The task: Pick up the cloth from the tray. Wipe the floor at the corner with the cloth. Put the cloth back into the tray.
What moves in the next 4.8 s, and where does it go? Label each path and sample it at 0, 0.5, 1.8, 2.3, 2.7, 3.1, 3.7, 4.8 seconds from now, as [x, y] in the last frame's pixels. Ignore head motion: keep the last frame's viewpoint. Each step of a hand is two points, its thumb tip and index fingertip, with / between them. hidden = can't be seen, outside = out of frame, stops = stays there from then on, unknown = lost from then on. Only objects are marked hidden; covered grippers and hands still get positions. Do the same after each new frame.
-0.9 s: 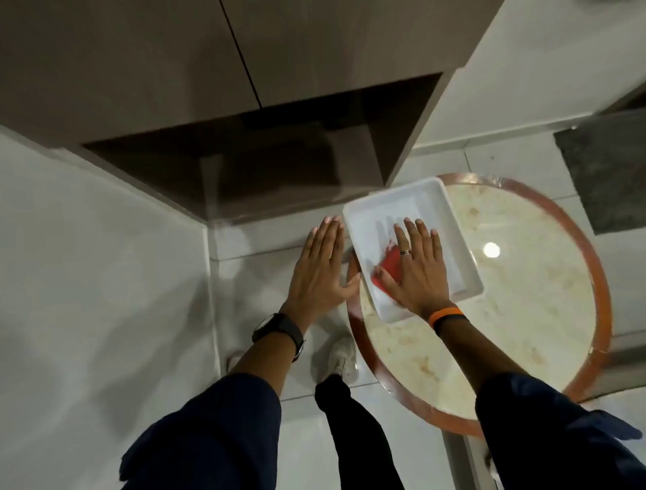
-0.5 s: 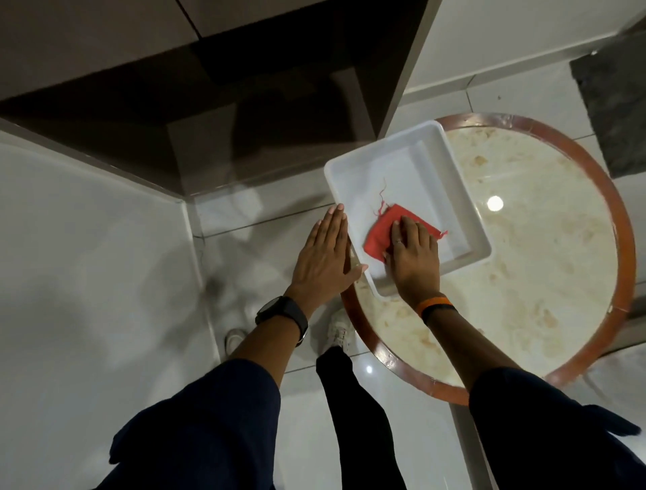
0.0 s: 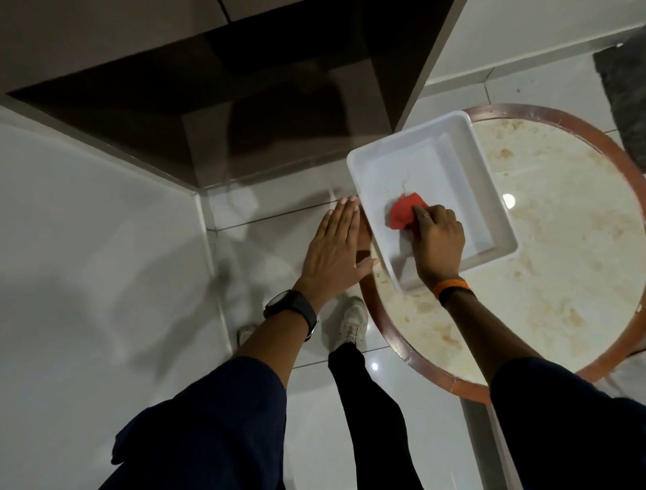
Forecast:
red cloth: [407, 212] [255, 276] [208, 239] [219, 279] [224, 308] [222, 284] [212, 244] [295, 249]
left hand: [374, 257]/[349, 205] [237, 299]/[222, 257] [204, 277]/[199, 243] [207, 291]/[203, 258] [205, 295]/[201, 262] [204, 296]/[203, 264] [202, 284]/[202, 251] [272, 278]/[255, 229]
right hand: [414, 227]/[419, 209] [259, 284]/[258, 275] [205, 244]/[215, 235] [218, 280]/[222, 281] [223, 311]/[229, 305] [215, 291]/[224, 279] [206, 250]/[215, 240] [318, 271]/[313, 244]

